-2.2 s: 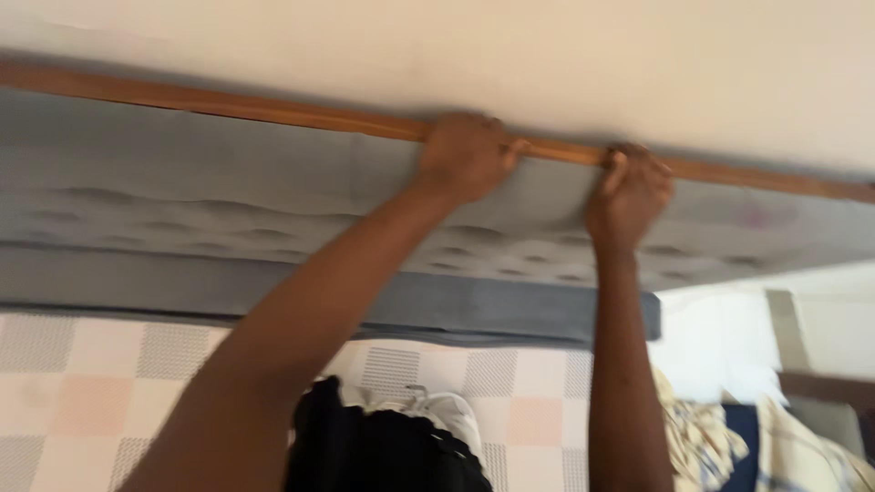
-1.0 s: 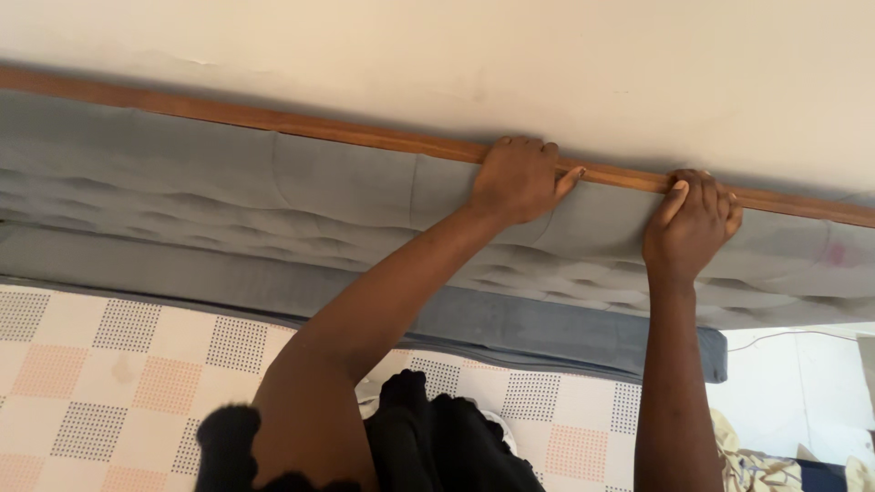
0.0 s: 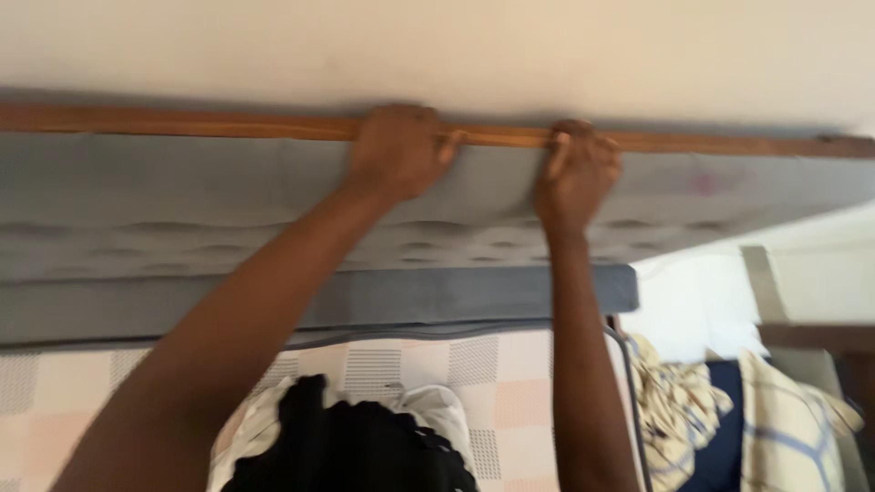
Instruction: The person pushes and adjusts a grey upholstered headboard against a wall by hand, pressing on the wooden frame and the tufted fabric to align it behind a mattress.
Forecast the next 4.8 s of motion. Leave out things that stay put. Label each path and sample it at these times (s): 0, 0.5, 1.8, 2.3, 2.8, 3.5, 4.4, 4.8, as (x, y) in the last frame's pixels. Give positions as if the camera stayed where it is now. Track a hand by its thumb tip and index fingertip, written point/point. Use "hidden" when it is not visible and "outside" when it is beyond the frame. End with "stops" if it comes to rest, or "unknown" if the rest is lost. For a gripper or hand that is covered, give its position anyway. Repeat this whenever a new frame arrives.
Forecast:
grey upholstered headboard with wooden frame: (410, 208) (284, 205) (364, 222) (389, 230) (424, 207) (405, 201) (444, 199) (471, 212)
left hand: (462, 137)/(427, 136) (468, 140)/(438, 141) (435, 144)/(419, 153) (429, 150)/(413, 154) (425, 148)/(408, 155) (423, 155)/(403, 158) (631, 158)/(615, 152) (624, 155)/(602, 165)
right hand: (566, 135)/(558, 130) (567, 143)/(561, 145) (570, 167)/(574, 138) (466, 198)/(474, 157) (652, 185)/(671, 153) (642, 190)/(663, 160) (698, 197)/(717, 166) (654, 201)/(661, 166)

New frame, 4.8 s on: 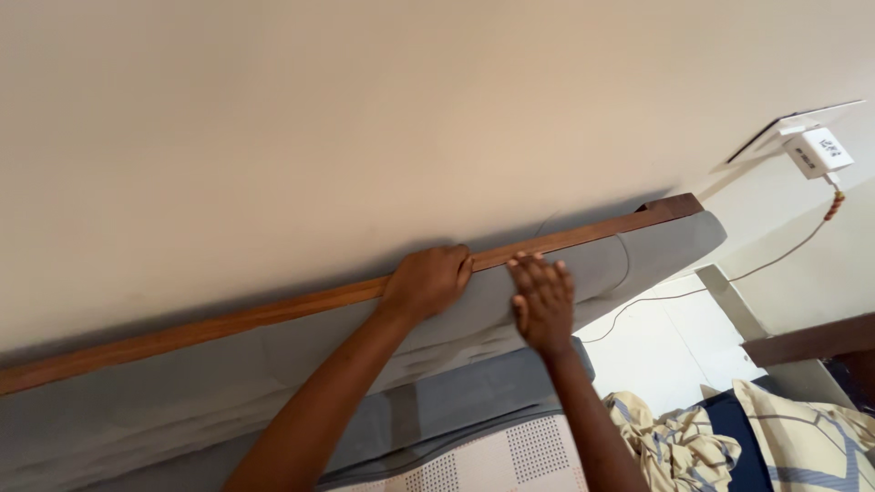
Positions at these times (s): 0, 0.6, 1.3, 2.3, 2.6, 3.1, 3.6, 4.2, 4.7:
right hand: (517, 291)/(515, 257) (537, 277)/(535, 248) (533, 274)/(530, 244) (655, 247)/(646, 221) (707, 245)/(728, 229) (700, 242)/(696, 220) (603, 259)/(594, 233) (574, 272)/(575, 245) (723, 253)/(715, 256)

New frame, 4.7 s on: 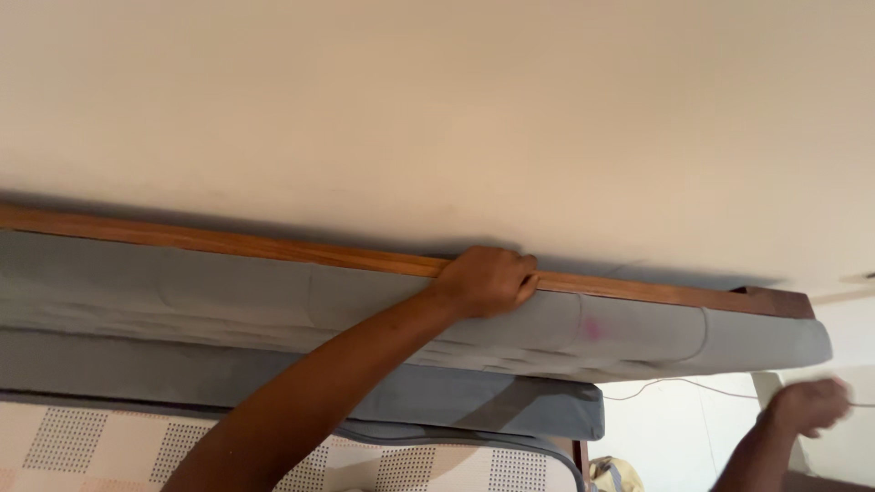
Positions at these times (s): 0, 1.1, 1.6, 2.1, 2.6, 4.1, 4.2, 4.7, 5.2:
grey upholstered headboard with wooden frame: (383, 307) (217, 295) (58, 288) (176, 284) (199, 293) (67, 301) (17, 294) outside outside
left hand: (535, 280)/(519, 277) (231, 271)/(234, 228) (2, 234)/(14, 199) outside/(16, 196) outside outside outside outside outside
right hand: (840, 367)/(827, 366) (607, 267)/(588, 268) unknown

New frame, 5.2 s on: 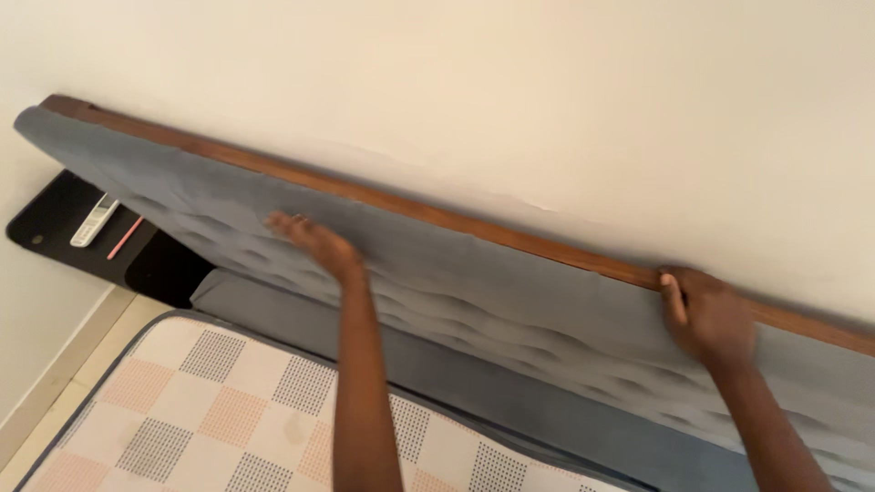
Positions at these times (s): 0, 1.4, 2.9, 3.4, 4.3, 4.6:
grey upholstered headboard with wooden frame: (437, 294) (424, 279) (430, 268) (422, 269) (420, 270) (409, 269)
left hand: (304, 218)/(271, 210) (360, 280)/(345, 278) (411, 281)/(373, 277) (386, 288)/(351, 288) (366, 281)/(336, 279) (371, 257)/(332, 237)

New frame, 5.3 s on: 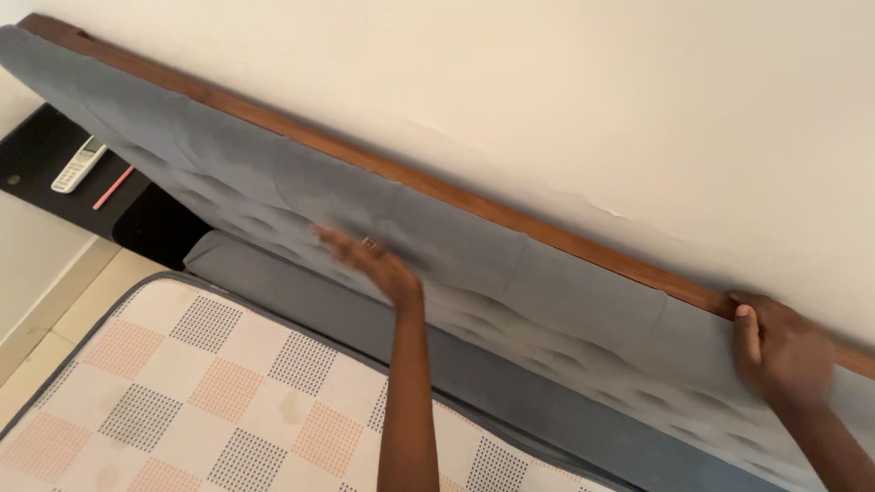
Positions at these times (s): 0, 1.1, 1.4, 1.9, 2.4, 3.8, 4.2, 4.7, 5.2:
grey upholstered headboard with wooden frame: (444, 273) (427, 263) (428, 273) (393, 250) (384, 242) (256, 204) (267, 190) (228, 178) (278, 192)
left hand: (368, 249)/(342, 230) (352, 232)/(317, 232) (376, 229)/(319, 208) (367, 273)/(329, 273) (374, 245)/(323, 240) (268, 204)/(237, 191) (273, 233)/(255, 232) (230, 189)/(202, 177) (283, 243)/(281, 260)
right hand: (744, 307)/(738, 304) (743, 306)/(741, 297) (719, 271)/(727, 258) unknown

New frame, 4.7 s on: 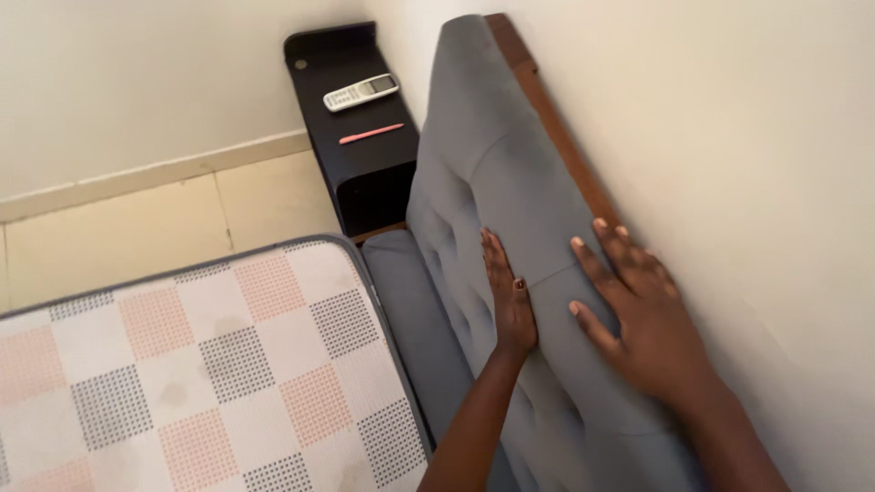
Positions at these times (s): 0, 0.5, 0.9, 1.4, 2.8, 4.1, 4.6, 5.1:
grey upholstered headboard with wooden frame: (533, 273) (521, 273) (505, 238) (493, 218) (499, 213) (498, 208) (497, 198) (505, 205)
left hand: (518, 275)/(492, 234) (461, 288)/(441, 293) (484, 248)/(473, 211) (443, 199)/(419, 175) (400, 115)/(399, 120) (465, 183)/(443, 155) (449, 195)/(428, 170) (406, 209)/(398, 200)
right hand: (574, 310)/(577, 244) (497, 212)/(490, 150) (498, 209)/(493, 150) (497, 205)/(491, 150) (502, 204)/(492, 149) (506, 204)/(498, 151) (505, 201)/(494, 148) (512, 206)/(504, 155)

